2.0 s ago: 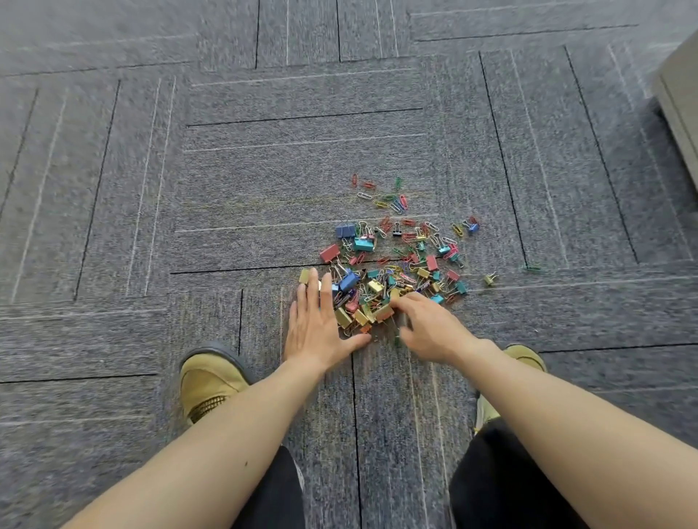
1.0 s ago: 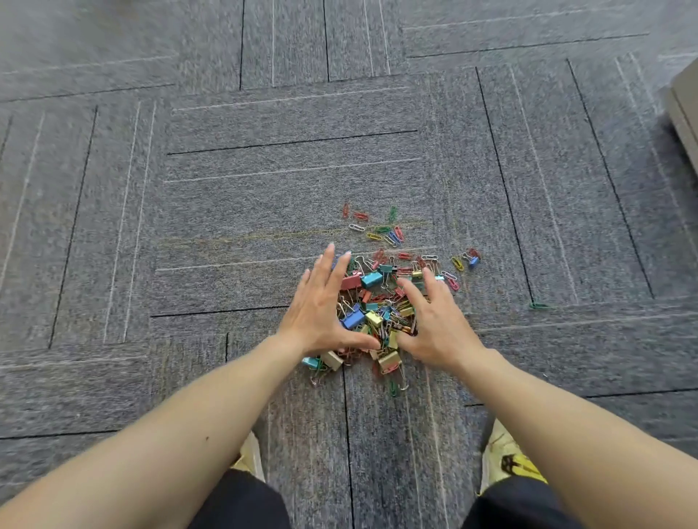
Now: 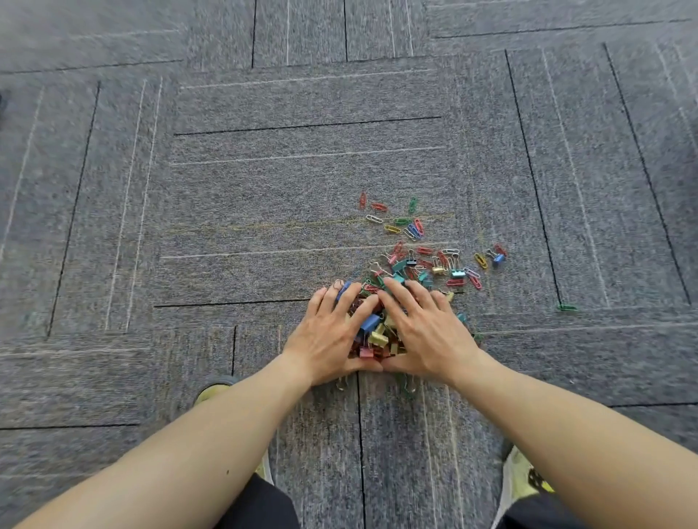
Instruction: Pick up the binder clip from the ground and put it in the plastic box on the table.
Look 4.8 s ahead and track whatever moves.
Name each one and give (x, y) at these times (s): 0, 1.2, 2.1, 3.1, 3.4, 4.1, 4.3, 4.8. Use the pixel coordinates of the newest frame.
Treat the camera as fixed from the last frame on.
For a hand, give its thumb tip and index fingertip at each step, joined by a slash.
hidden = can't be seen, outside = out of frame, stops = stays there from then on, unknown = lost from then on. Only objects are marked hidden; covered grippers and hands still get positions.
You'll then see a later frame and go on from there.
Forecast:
pile of colorful binder clips and paper clips: (378, 325) (408, 329) (408, 329) hidden hidden hidden hidden hidden
handful of colorful clips: (365, 325) (377, 264) hidden hidden hidden hidden hidden hidden
handful of colorful clips: (393, 325) (416, 266) hidden hidden hidden hidden hidden hidden
left hand: (382, 365)/(371, 294) (394, 260)/(371, 274) unknown
right hand: (370, 361)/(383, 286) (414, 266)/(420, 275) unknown

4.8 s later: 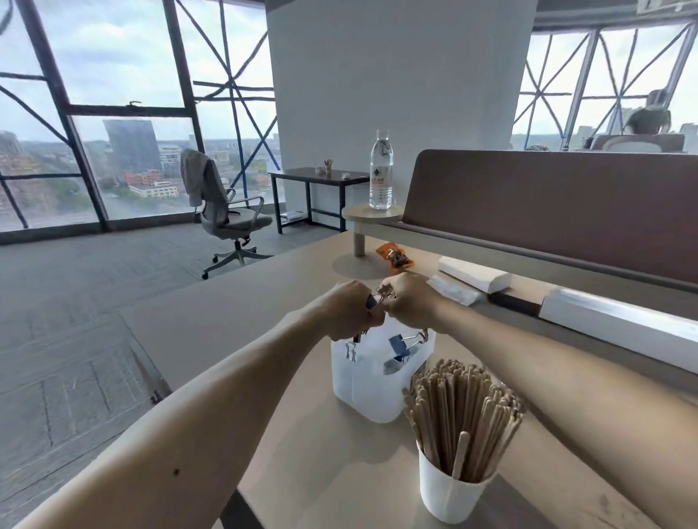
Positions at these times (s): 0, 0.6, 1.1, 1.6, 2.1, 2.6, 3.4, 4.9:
handful of colorful clips: (371, 302) (370, 326) (376, 324) (372, 359) (372, 359) (372, 359) (372, 359) hidden
handful of colorful clips: (387, 292) (391, 313) (399, 323) (399, 352) (399, 352) (399, 352) (399, 352) hidden
left hand: (374, 310)/(361, 326) (373, 339)/(362, 344) (381, 342)/(375, 322) (372, 337)/(373, 321) (357, 334)/(371, 323) (362, 338)/(377, 320) (276, 295)/(275, 299) unknown
right hand: (374, 304)/(385, 311) (378, 327)/(381, 319) (391, 334)/(383, 311) (393, 324)/(391, 319) (386, 311)/(384, 311) (390, 315)/(387, 317) (338, 288)/(341, 295) outside

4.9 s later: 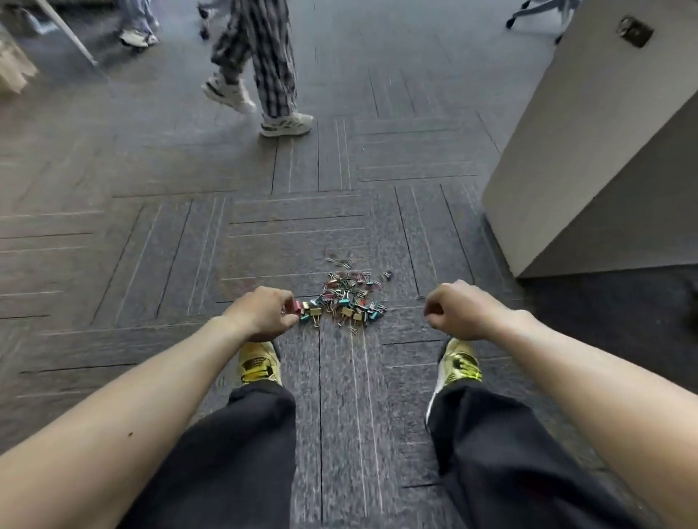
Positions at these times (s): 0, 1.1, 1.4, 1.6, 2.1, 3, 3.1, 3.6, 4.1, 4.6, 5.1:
left hand: (299, 316)/(292, 311) (332, 336)/(305, 298) (346, 333)/(324, 294) (346, 320)/(326, 287) (342, 293)/(336, 268) (352, 277)/(354, 258) (355, 270)/(356, 249) (350, 287)/(357, 274) (342, 298)/(343, 279) (343, 336)/(337, 294) (346, 321)/(341, 292)
right hand: (430, 316)/(427, 321) (374, 328)/(380, 309) (365, 320)/(362, 303) (385, 306)/(390, 287) (400, 307)/(412, 293) (389, 291)/(388, 272) (390, 289)/(391, 268) (373, 302)/(363, 284) (357, 302)/(361, 287) (348, 335)/(353, 294) (341, 323)/(345, 286)

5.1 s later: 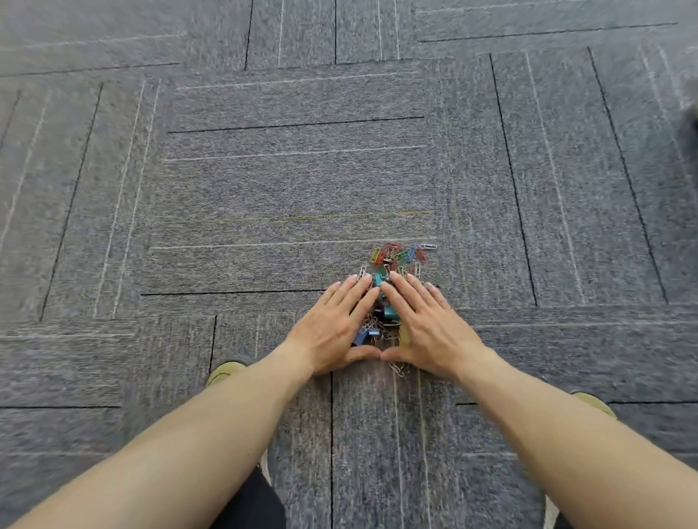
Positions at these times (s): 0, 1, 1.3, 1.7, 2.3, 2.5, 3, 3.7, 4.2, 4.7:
pile of colorful binder clips and paper clips: (380, 311) (388, 316) (389, 330) stops
handful of colorful clips: hidden (377, 285) (383, 225) (378, 120) hidden hidden hidden hidden hidden hidden
handful of colorful clips: hidden (396, 288) (421, 234) (580, 135) hidden hidden hidden hidden hidden hidden
left hand: (383, 350)/(374, 284) (384, 288)/(374, 281) (397, 226)/(381, 229) (414, 97)/(381, 130) unknown
right hand: (375, 356)/(384, 277) (391, 294)/(395, 278) (404, 238)/(412, 231) (547, 155)/(554, 158) unknown

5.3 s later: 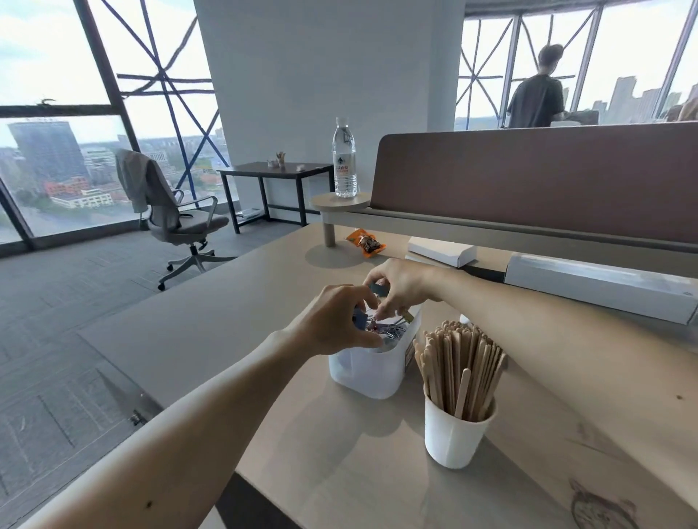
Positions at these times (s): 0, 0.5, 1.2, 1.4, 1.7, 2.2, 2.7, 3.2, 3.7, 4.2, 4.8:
handful of colorful clips: (381, 290) (386, 324) (386, 324) (386, 324) (386, 324) (386, 324) hidden hidden hidden hidden hidden
left hand: (384, 336)/(377, 303) (381, 337)/(379, 294) (335, 306)/(338, 303) (293, 292)/(297, 298) (122, 317)/(128, 326) unknown
right hand: (374, 319)/(364, 295) (380, 305)/(376, 300) (384, 293)/(380, 295) (354, 281)/(353, 286) (223, 293)/(235, 299) outside unknown

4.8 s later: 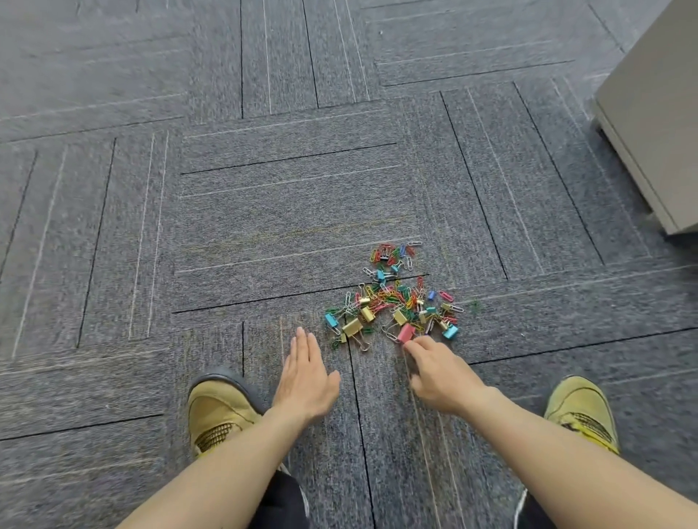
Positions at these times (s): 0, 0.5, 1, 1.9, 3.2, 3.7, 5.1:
pile of colorful binder clips and paper clips: (393, 308) (393, 308) (393, 301) (398, 293) (400, 310) (404, 300) (489, 262)
handful of colorful clips: hidden hidden hidden hidden hidden (394, 302) outside
handful of colorful clips: hidden hidden hidden hidden hidden (411, 302) outside
left hand: (333, 366)/(305, 329) (357, 363)/(350, 363) (368, 333)/(372, 318) (377, 272)/(375, 235) (404, 330)/(394, 286) (396, 307)/(389, 295) outside/(431, 1)
right hand: (414, 369)/(406, 347) (452, 346)/(452, 344) (445, 329)/(435, 308) (441, 291)/(429, 255) (391, 345)/(404, 284) (409, 313)/(417, 296) outside

